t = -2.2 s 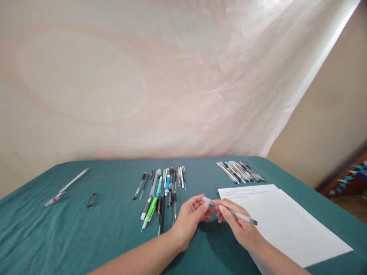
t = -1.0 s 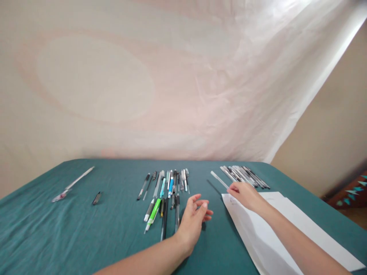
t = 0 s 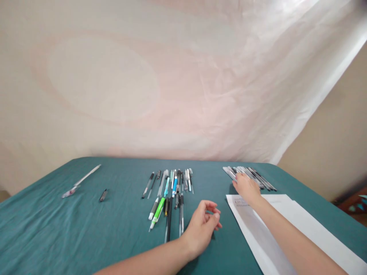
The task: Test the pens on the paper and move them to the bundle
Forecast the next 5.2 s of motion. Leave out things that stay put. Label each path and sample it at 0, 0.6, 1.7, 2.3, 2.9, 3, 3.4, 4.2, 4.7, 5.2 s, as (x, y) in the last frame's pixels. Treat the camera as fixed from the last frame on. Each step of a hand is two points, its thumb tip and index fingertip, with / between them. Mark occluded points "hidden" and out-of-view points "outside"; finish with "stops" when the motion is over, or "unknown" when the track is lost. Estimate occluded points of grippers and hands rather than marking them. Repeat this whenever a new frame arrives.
clear pen with black grip: (181, 215) (181, 217) (199, 216) (206, 214) (214, 213) (216, 214) (218, 206) (212, 202) (208, 205) (208, 206)
small metal pen tip: hidden hidden hidden hidden (192, 213) (194, 211) (200, 203) (196, 205) stops
left hand: (220, 216)/(219, 210) (177, 191)/(179, 194) (179, 208)/(181, 206) (178, 208)/(183, 209) (189, 211)/(189, 213) (191, 214)/(191, 215) (198, 205)/(200, 205) (181, 168)/(180, 171) stops
right hand: (235, 181)/(237, 179) (188, 223)/(177, 222) (206, 231)/(200, 230) (215, 222)/(210, 216) (221, 219)/(217, 218) (220, 217)/(216, 216) (219, 209)/(219, 208) (214, 210)/(212, 210) (212, 213)/(208, 213) (212, 213)/(208, 213)

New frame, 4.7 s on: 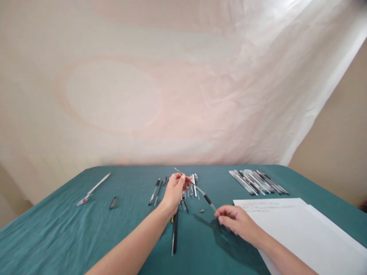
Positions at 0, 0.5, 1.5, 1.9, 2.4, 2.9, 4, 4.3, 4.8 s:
thin ink refill: (189, 180) (190, 180) (215, 205) (215, 205) hidden hidden hidden hidden hidden
small metal pen tip: (202, 211) (202, 211) (202, 211) (202, 211) (197, 187) (199, 192) stops
left hand: (186, 174)/(186, 177) (186, 175)/(186, 177) (204, 215)/(204, 209) (204, 209)/(204, 209) (199, 190)/(197, 187) (200, 191)/(199, 189) (203, 191)/(203, 192) (202, 191)/(202, 191) (201, 191)/(201, 189)
right hand: (219, 219)/(216, 219) (219, 219)/(216, 219) (218, 214)/(216, 215) (219, 215)/(216, 214) (218, 218)/(215, 217) (218, 219)/(215, 219) (220, 215)/(220, 214) (221, 210)/(218, 212) (220, 210)/(218, 208)

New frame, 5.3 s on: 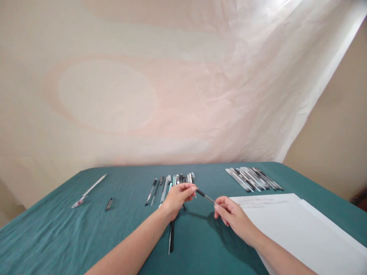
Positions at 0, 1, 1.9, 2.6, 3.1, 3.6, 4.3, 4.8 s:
clear pen with black grip: (213, 202) (213, 200) (213, 201) (215, 201) (221, 197) (224, 197) (232, 195) (284, 196)
small metal pen tip: (196, 189) (194, 187) (195, 186) (197, 188) (201, 191) (205, 194) (210, 190) hidden
left hand: (196, 188)/(196, 188) (195, 186)/(196, 186) (195, 186)/(196, 182) (196, 187)/(198, 185) (201, 192)/(201, 189) (206, 196)/(205, 192) (215, 206)/(215, 200) (265, 254)/(257, 226)
right hand: (216, 205)/(215, 207) (217, 203)/(216, 207) (217, 207)/(217, 206) (218, 207)/(218, 205) (224, 201)/(224, 198) (225, 199)/(224, 196) (230, 194)/(223, 190) (270, 192)/(269, 193)

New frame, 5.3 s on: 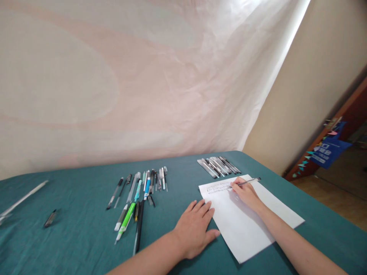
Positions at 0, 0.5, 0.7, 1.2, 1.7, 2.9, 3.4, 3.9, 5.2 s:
clear pen with black grip: (245, 183) (245, 183) (245, 184) (245, 184) (246, 184) (218, 194) (199, 196) stops
dark pen cap: (151, 201) (151, 201) (151, 201) (151, 201) (151, 201) hidden (155, 203) (173, 196) (187, 195)
right hand: (233, 184)/(234, 189) (234, 185)/(234, 189) (234, 185)/(234, 189) (234, 185)/(235, 190) (234, 185)/(235, 190) (208, 190)/(204, 188) (193, 191)/(188, 194) (194, 193)/(193, 198) (194, 191)/(192, 197)

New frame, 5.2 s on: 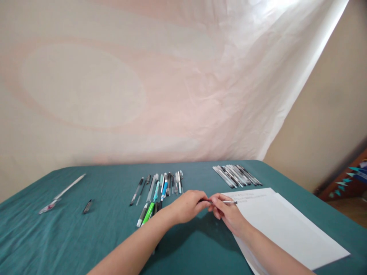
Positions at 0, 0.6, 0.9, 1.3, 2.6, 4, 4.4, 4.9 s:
clear pen with black grip: (218, 202) (204, 199) (201, 198) (201, 198) (255, 171) (253, 177) stops
black pen barrel: (158, 226) (158, 226) (158, 226) (158, 226) (158, 226) (158, 226) (147, 228) (168, 231)
left hand: (209, 203)/(210, 208) (208, 204)/(208, 201) (206, 199)/(205, 201) (204, 199)/(204, 201) (204, 229)/(202, 212) (160, 192)/(164, 190) (158, 195)/(161, 193) (161, 213)/(167, 206)
right hand: (214, 197)/(211, 203) (221, 191)/(213, 198) (220, 193)/(212, 202) (219, 192)/(211, 202) (263, 181)/(264, 182) (180, 220)/(174, 224) (147, 244)/(152, 238) (172, 243)/(171, 238)

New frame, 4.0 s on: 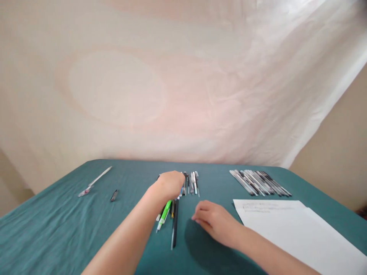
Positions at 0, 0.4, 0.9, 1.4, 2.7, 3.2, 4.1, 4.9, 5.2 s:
black pen barrel: (175, 224) (171, 223) (191, 229) (213, 222) (233, 224) (234, 215) (230, 204) stops
black ink refill: hidden hidden hidden (204, 210) (211, 224) (207, 222) (202, 178) stops
left hand: (180, 189)/(183, 188) (178, 192)/(180, 191) (180, 210)/(185, 203) (204, 214)/(208, 211) (213, 218)/(216, 218) (213, 216)/(216, 217) (200, 172)/(199, 175) (201, 172)/(201, 173) (202, 173)/(201, 172)
right hand: (198, 220)/(193, 223) (167, 237)/(171, 232) (190, 241)/(189, 235) (215, 234)/(209, 228) (230, 229)/(228, 228) (235, 219)/(230, 211) (231, 210)/(224, 206) stops

